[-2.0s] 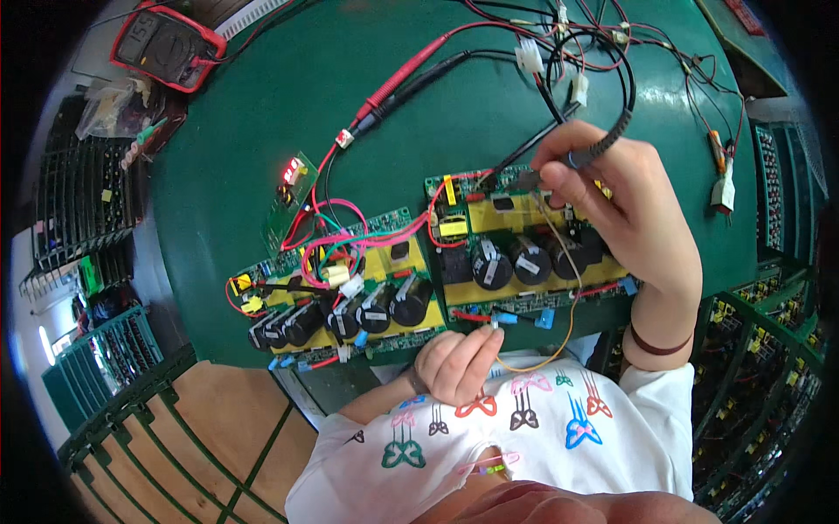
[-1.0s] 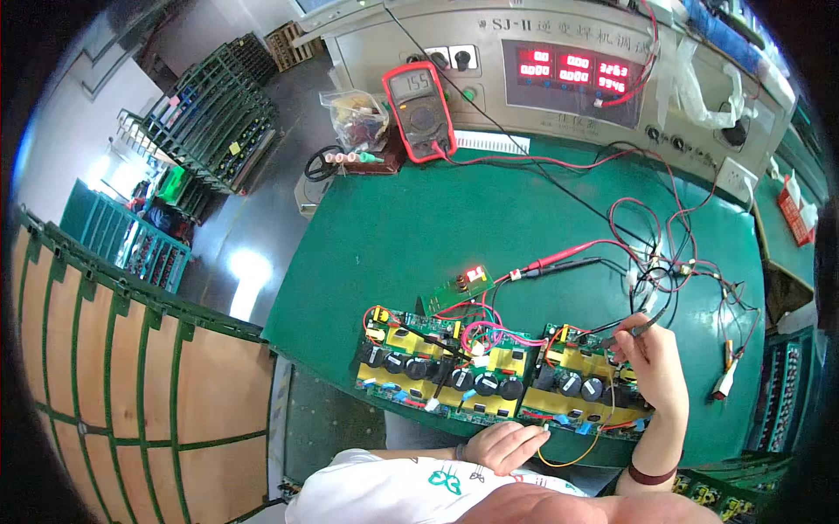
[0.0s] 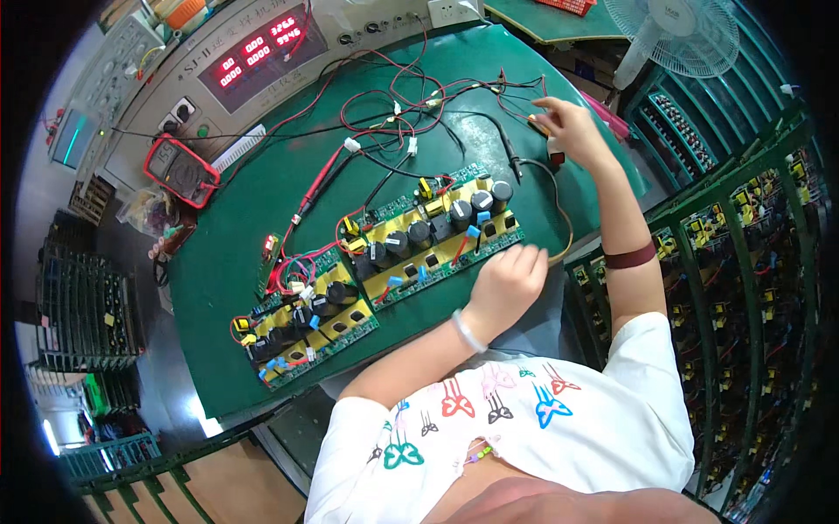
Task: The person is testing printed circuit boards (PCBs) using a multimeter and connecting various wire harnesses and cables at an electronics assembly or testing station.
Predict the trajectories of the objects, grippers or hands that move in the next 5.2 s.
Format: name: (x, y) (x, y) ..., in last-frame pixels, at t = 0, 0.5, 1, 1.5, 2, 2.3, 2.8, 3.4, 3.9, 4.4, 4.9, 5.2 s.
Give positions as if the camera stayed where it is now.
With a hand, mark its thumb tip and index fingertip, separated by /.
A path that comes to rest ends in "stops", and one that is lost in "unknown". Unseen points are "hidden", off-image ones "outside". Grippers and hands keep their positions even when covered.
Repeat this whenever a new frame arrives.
yellow ground lead with clip: (570, 233) (575, 206) stops
small test board with pink wire harness: (269, 262) (269, 262) (269, 262) (269, 262) hidden hidden hidden hidden (237, 267) (220, 261) (229, 270) (232, 266)
red and black power lead with white connector: (351, 144) (351, 144) (351, 144) (371, 122) (355, 123) (352, 99) (310, 184) (333, 208) (331, 222) (303, 261) stops
black board cable with white plug: (273, 311) (273, 311) (273, 311) (273, 311) (273, 311) (273, 311) (273, 311) (273, 311) (273, 311) (273, 311) (287, 302) (273, 291)
knife switch with orange handle: (553, 147) (543, 131) stops
left hand: (534, 272)/(542, 253) (520, 287)/(523, 263) (367, 175)/(359, 165) (374, 153)/(381, 158) (357, 148)/(360, 150) (362, 153)/(363, 154) (342, 244)/(335, 225) (320, 235)/(335, 227) (165, 261)/(166, 252) (259, 284)/(259, 277) (288, 308)/(280, 296) (285, 301)/(292, 287)
right hand: (534, 120)/(536, 104) (540, 148)/(539, 142) (395, 119)/(397, 114) (388, 113)/(405, 118) (369, 82)/(374, 91) (355, 72)/(360, 82) (303, 147)/(315, 155) (336, 170)/(341, 174) (336, 180)/(342, 186) (311, 231)/(322, 228) stops

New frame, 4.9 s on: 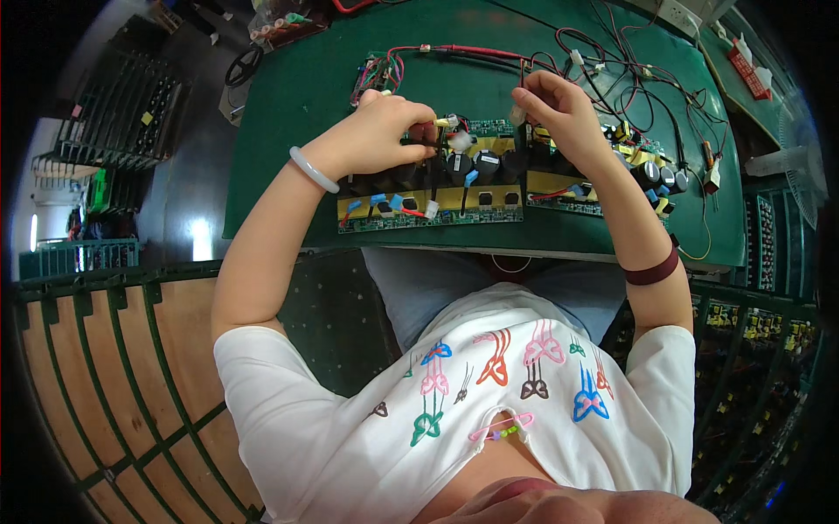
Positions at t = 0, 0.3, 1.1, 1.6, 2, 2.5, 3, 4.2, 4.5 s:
red and black power lead with white connector: (518, 115) (518, 115) (515, 103) (503, 113) (501, 114) (501, 115) (503, 117) (510, 119) (513, 120)
black board cable with white plug: (434, 181) (434, 181) (427, 84) (423, 79) (369, 114) (310, 160) (408, 96) (436, 105) (441, 109)
black board cable with white plug: (435, 141) (423, 121) hidden hidden hidden hidden hidden hidden hidden
left hand: (426, 148)/(423, 132) (422, 141)/(439, 131) (381, 43)/(383, 52) (409, 140)/(416, 137) (420, 121)/(419, 121) (341, 145)/(329, 155) (402, 133)/(421, 120) (422, 141)/(410, 135) (421, 139)/(415, 135)
right hand: (514, 92)/(517, 98) (514, 92)/(515, 96) (511, 75)/(511, 88) (501, 91)/(506, 104) (497, 94)/(500, 101) (496, 92)/(503, 103) (498, 96)/(501, 103) (507, 98)/(510, 102) (509, 99)/(513, 105)

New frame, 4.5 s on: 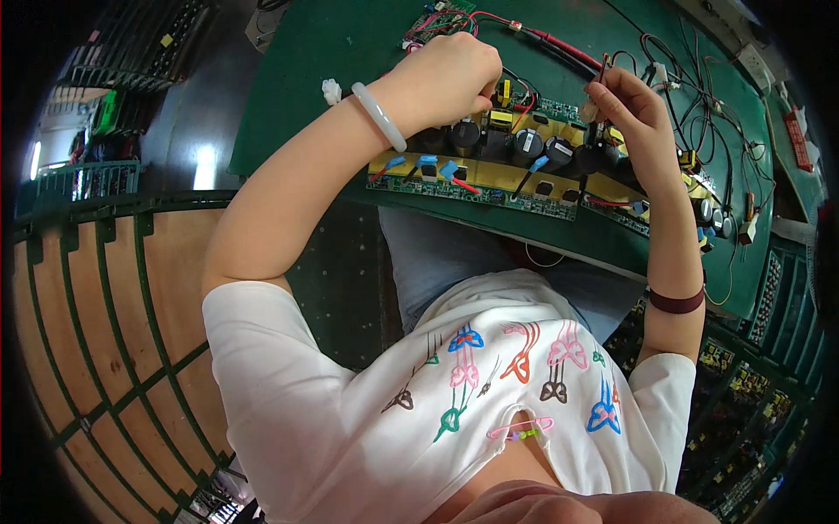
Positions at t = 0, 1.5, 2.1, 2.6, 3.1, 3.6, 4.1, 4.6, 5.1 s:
yellow ground lead with clip: (730, 286) (730, 286) (730, 286) (730, 286) (730, 286) (730, 286) (730, 286) (721, 296) (738, 301)
red and black power lead with white connector: (589, 111) (633, 52) (635, 59) (633, 61) (620, 59) (632, 36) stops
black board cable with white plug: (511, 75) (591, 41) (594, 49) (588, 59) (584, 56) (570, 51) stops
left hand: (481, 101)/(474, 95) (597, 53)/(588, 57) (595, 54)/(579, 63) (588, 56)/(580, 59) (583, 53)/(575, 60) (545, 7)/outside (672, 301)/(693, 296) (690, 298)/(693, 294) (713, 305)/(715, 300)
right hand: (592, 88)/(591, 95) (650, 58)/(637, 46) (650, 61)/(637, 49) (649, 62)/(636, 47) (631, 56)/(615, 44) (715, 126)/(711, 117) (732, 186)/(735, 188) (730, 221)/(734, 211) (728, 218)/(734, 212)

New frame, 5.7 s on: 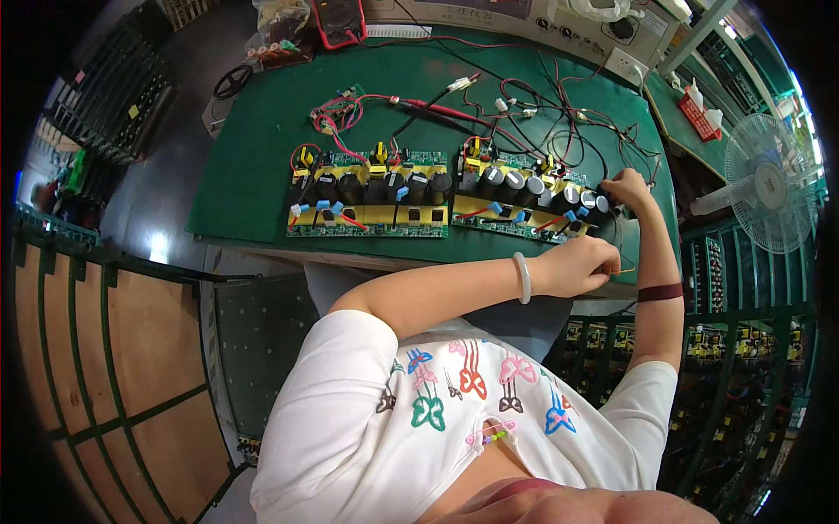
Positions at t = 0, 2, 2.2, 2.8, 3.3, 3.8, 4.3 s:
black oscilloscope probe: (607, 186) (467, 231) (464, 228) (464, 236) (481, 236) stops
yellow ground lead with clip: (627, 271) (407, 268) (403, 262) (411, 279) (420, 264) (411, 264) (415, 275)
left hand: (605, 279)/(610, 272) (379, 260)/(390, 245) (381, 256)/(390, 242) (388, 259)/(393, 245) (380, 254)/(389, 241) (377, 255)/(388, 241) (383, 261)/(392, 245)
right hand: (602, 183)/(612, 196) (442, 240)/(450, 230) (440, 238)/(446, 228) (441, 243)/(448, 236) (455, 239)/(463, 232) stops

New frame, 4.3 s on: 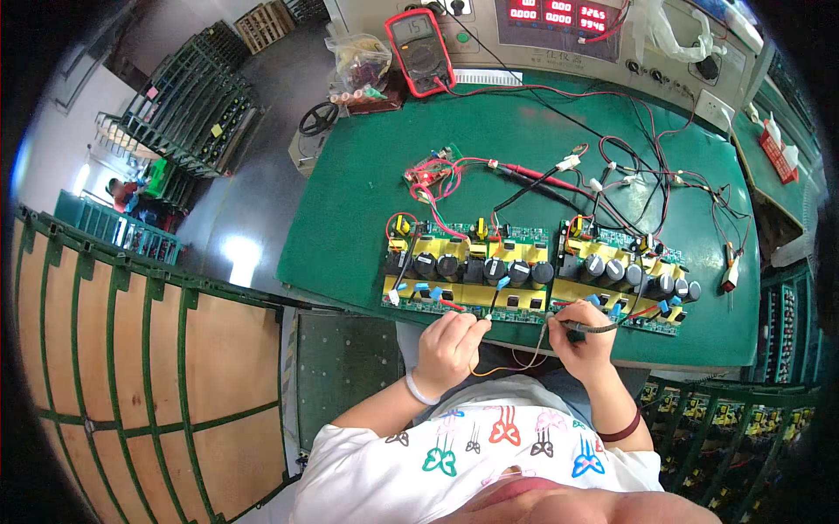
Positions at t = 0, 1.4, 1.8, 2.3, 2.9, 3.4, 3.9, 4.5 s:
black oscilloscope probe: (577, 326) (581, 232) (559, 211) (552, 218) (553, 220) (686, 216) hidden hidden
yellow ground lead with clip: (506, 368) (520, 345) (523, 325) (524, 327) (528, 331) (654, 357) (720, 369) (719, 371)
knife switch with orange handle: (730, 272) (730, 272) (730, 272) (730, 272) (730, 272) (730, 272) (727, 259) (723, 243)
left hand: (474, 334)/(485, 321) (474, 340)/(488, 326) (472, 335)/(487, 321) (471, 336)/(487, 321) (475, 334)/(486, 325) (567, 358)/(576, 353) (677, 376)/(676, 369) (584, 298)/(602, 287)
right hand: (551, 321)/(560, 318) (569, 233)/(574, 232) (545, 214)/(551, 214) (541, 222)/(545, 223) (540, 227)/(544, 225) (676, 224)/(667, 212) (720, 272)/(722, 263) (722, 233)/(723, 193)

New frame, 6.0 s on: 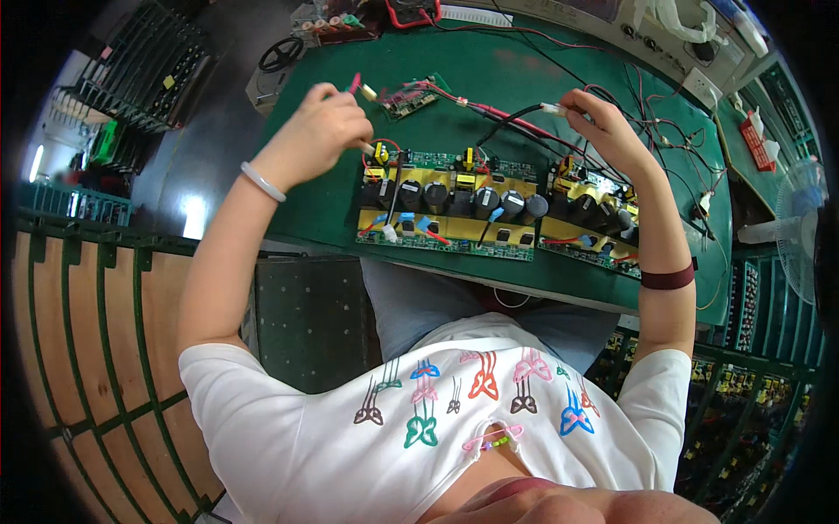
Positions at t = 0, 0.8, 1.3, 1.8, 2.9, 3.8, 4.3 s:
small test board with pink wire harness: (409, 100) (415, 99) (415, 99) (415, 98) hidden (423, 90) (423, 90)
red and black power lead with white connector: (558, 109) (570, 124) (579, 119) (584, 121) (561, 80) (491, 131) (505, 125)
black board cable with white plug: (509, 118) (512, 128) (516, 126) (517, 127) (529, 92) stops
black board cable with white plug: (395, 194) (395, 194) (395, 194) (395, 194) (458, 100) (459, 138) (465, 127)
left hand: (354, 140)/(357, 140) (362, 162)/(356, 163) (369, 161)/(359, 161) (367, 157)/(358, 160) (463, 104)/(466, 103) (462, 145)/(462, 135) (457, 135)/(468, 102)
right hand: (569, 115)/(564, 110) (573, 126)/(572, 123) (580, 119)/(582, 120) (585, 121)/(585, 120) (566, 94)/(558, 72) (507, 133)/(492, 119) (514, 129)/(509, 97)

